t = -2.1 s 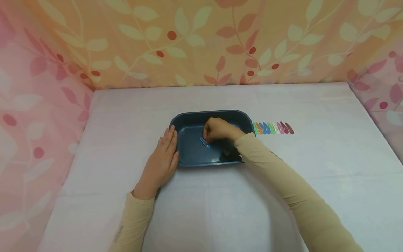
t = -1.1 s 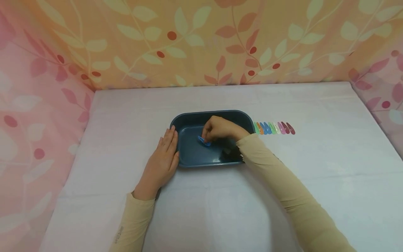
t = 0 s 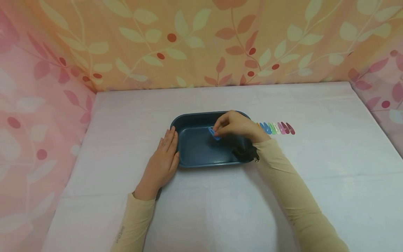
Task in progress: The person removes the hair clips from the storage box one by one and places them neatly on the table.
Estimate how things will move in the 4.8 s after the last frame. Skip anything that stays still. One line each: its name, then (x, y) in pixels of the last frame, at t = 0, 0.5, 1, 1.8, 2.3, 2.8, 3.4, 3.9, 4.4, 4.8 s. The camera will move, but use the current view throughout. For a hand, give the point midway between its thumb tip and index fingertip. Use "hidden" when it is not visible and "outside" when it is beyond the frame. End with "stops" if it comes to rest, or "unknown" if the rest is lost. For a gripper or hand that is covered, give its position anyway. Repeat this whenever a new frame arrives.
blue snap hair clip: (213, 134) (221, 133) (229, 132) (239, 130) (243, 127) (248, 125) (254, 123) (262, 121) (273, 119) (281, 119)
right hand: (214, 134) (221, 132) (230, 132) (239, 131) (244, 129) (249, 126) (255, 124) (262, 121) (273, 120) (281, 119)

